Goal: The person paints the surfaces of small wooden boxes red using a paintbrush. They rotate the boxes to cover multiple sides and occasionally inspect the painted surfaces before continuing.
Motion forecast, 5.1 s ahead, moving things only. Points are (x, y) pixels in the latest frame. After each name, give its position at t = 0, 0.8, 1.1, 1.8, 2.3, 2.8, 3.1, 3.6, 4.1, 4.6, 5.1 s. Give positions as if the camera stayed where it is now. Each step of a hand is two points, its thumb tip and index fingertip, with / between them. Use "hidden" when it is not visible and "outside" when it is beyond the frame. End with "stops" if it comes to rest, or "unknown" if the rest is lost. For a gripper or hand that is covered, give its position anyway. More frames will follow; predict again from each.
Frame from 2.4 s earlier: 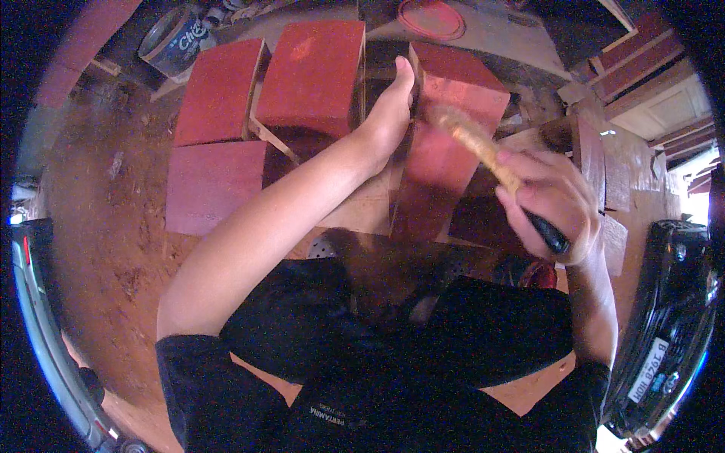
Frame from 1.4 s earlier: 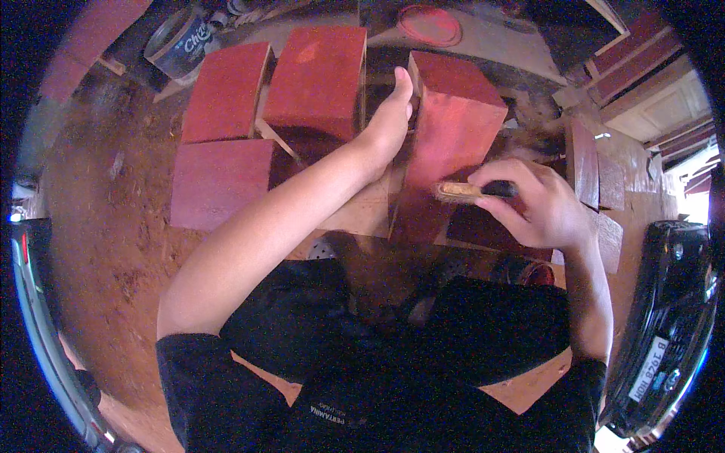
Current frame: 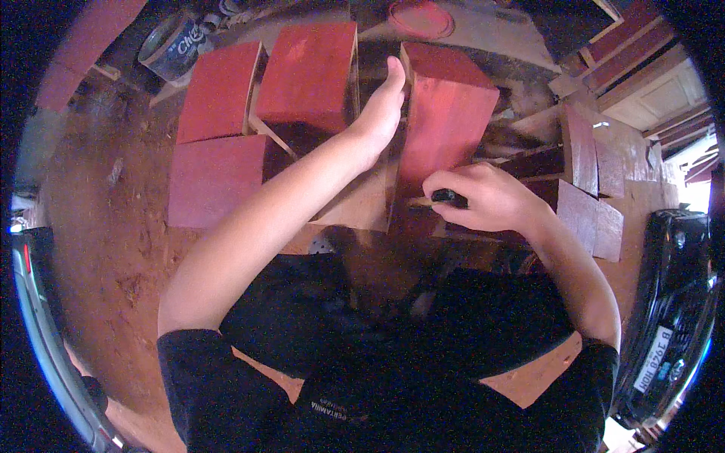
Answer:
wooden paintbrush with black handle tip: (431, 200) (501, 123) (490, 133) (420, 235) (398, 230) (427, 196) (412, 219) (431, 215) (455, 184) (427, 215) (529, 120)
red painted wooden box: (439, 127) (441, 112) (447, 108) (451, 108) (454, 114) (452, 110) (451, 108) (449, 110) (447, 112) (444, 115) (442, 118)
left hand: (396, 58)/(414, 79) (405, 32)/(429, 53) (411, 34)/(426, 54) (413, 24)/(437, 46) (426, 24)/(449, 41) unknown
right hand: (441, 209)/(433, 196) (516, 126)/(521, 103) (501, 191)/(498, 186) (426, 278)/(409, 268) (413, 255)/(396, 249) (441, 230)/(427, 212) (427, 236)/(409, 219) (442, 226)/(431, 213) (465, 193)/(455, 178) (439, 227)/(427, 212) (547, 133)/(547, 109)

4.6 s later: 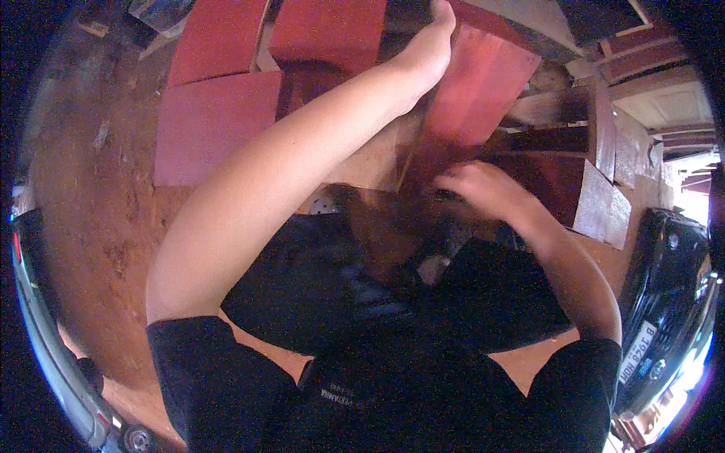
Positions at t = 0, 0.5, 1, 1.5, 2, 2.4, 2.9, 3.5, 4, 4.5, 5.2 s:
wooden paintbrush with black handle tip: (436, 191) (550, 117) (511, 145) (539, 157) (576, 136) (476, 171) (596, 133) (577, 137) (596, 139) (605, 120) (405, 234)
red painted wooden box: (463, 97) (461, 99) (452, 112) (451, 124) (448, 131) (453, 132) (451, 135) (449, 155) (454, 151) (454, 137) (472, 155)
right hand: (447, 204)/(436, 188) (566, 131)/(570, 110) (528, 157)/(531, 135) (563, 171)/(574, 145) (605, 157)/(628, 137) (491, 178)/(501, 160) (623, 158)/(653, 153) (622, 140)/(640, 136) (634, 148)/(657, 145) (640, 133)/(661, 128) (420, 249)/(404, 231)

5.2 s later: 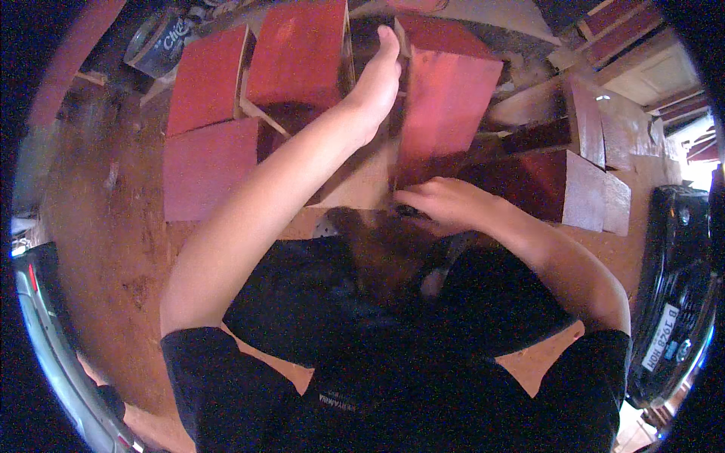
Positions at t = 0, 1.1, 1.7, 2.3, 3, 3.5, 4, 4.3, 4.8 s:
wooden paintbrush with black handle tip: (399, 207) (472, 103) (526, 94) (442, 185) (529, 70) (530, 128) (434, 195) (442, 167) (529, 55)
red painted wooden box: (444, 108) (455, 79) (458, 82) (462, 80) (454, 85) (446, 95) (444, 90) (440, 86) (433, 79)
left hand: (385, 21)/(397, 74) outside/(417, 5) (409, 1)/(411, 31) outside/(415, 20) (406, 4)/(421, 26) (391, 18)/(420, 50) (397, 7)/(399, 33) unknown
right hand: (416, 221)/(397, 204) (487, 115)/(485, 96) (543, 105)/(546, 84) (453, 196)/(441, 184) (549, 80)/(557, 60) (546, 135)/(550, 114) (443, 203)/(426, 191) (455, 173)/(445, 160) (556, 77)/(565, 54)

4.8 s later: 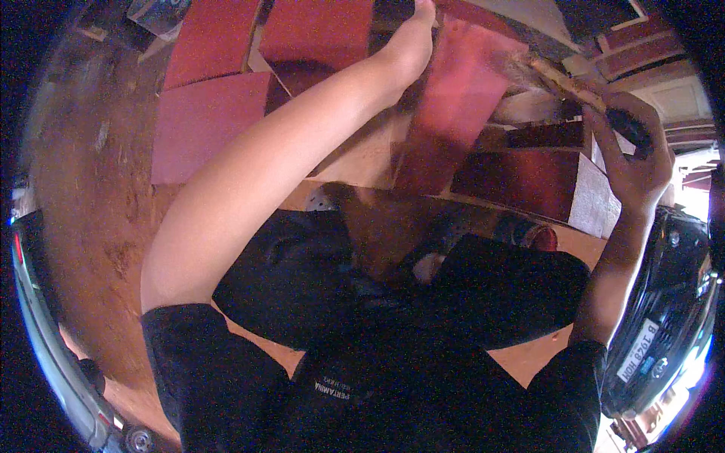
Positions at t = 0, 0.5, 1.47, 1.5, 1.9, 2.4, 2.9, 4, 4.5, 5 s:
wooden paintbrush with black handle tip: (569, 87) (453, 182) (547, 104) (552, 102) (477, 153) (443, 174) (466, 141) (416, 194) (443, 153) (569, 97)
left hand: outside/(431, 6) outside/(422, 23) outside/(431, 14) outside/(429, 13) outside/(410, 16) outside/(413, 12) outside outside/(423, 9) unknown
right hand: (590, 116)/(605, 97) (470, 195)/(461, 177) (553, 116)/(564, 94) (561, 115)/(573, 94) (490, 159)/(487, 142) (448, 187)/(439, 172) (478, 149)/(477, 135) (427, 208)/(414, 185) (456, 162)/(454, 145) (592, 115)/(611, 96)

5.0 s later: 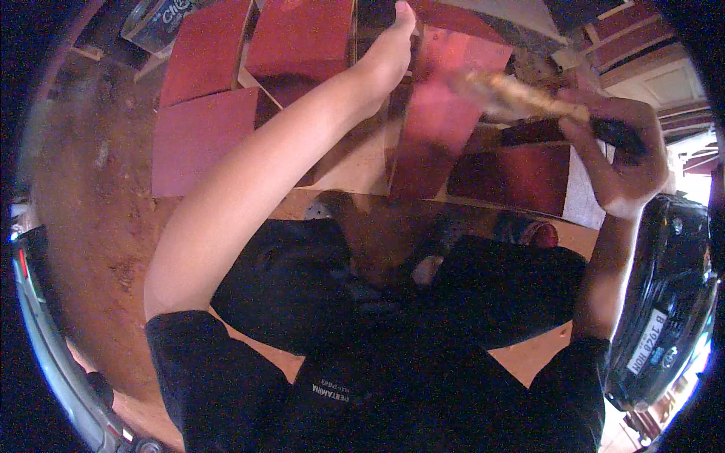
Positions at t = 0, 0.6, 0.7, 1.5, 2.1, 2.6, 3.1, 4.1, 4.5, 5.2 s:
wooden paintbrush with black handle tip: (542, 104) (475, 119) (520, 86) (478, 133) (542, 150) (601, 111) (593, 122) (579, 107) (569, 108) (531, 174)
red painted wooden box: (445, 95) (455, 89) (449, 91) (444, 109) (440, 125) (454, 132) (451, 144) (423, 150) (434, 149) (448, 160)
left hand: (408, 1)/(408, 25) (411, 3)/(437, 42) (412, 1)/(445, 28) unknown
right hand: (564, 118)/(580, 100) (489, 125)/(495, 104) (537, 96)/(554, 73) (499, 143)/(513, 126) (575, 159)/(599, 141) (646, 137)/(675, 136) (648, 131)/(666, 119) (641, 113)/(657, 98) (636, 119)/(653, 97) (574, 141)/(594, 66)

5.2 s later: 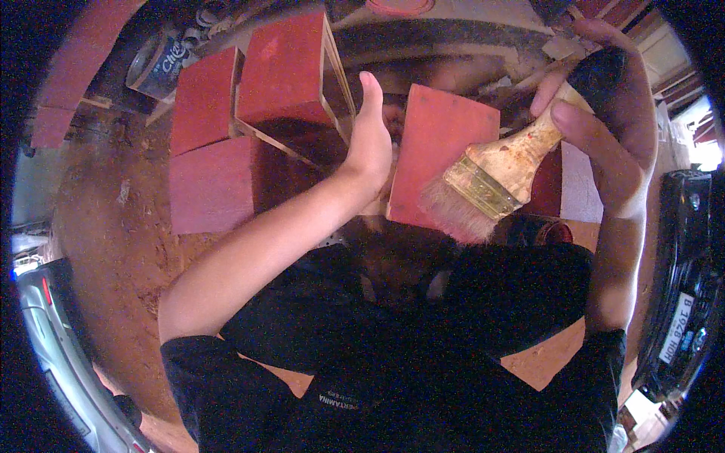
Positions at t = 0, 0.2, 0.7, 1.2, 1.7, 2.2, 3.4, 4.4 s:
wooden paintbrush with black handle tip: (521, 153) (509, 164) (539, 86) (501, 145) (545, 114) (554, 58) (459, 132) (493, 63)
left hand: (362, 69)/(414, 86) (365, 72)/(411, 89) (364, 72)/(415, 91) (368, 68)/(406, 86) (358, 65)/(416, 104) (357, 64)/(418, 105) (360, 60)/(425, 100) (368, 67)/(425, 98)
right hand: (561, 102)/(567, 17) (550, 114)/(558, 31) (581, 63)/(598, 20) (527, 103)/(525, 33) (586, 65)/(596, 19) (583, 46)/(604, 10) (484, 78)/(504, 5) (551, 24)/(580, 7)

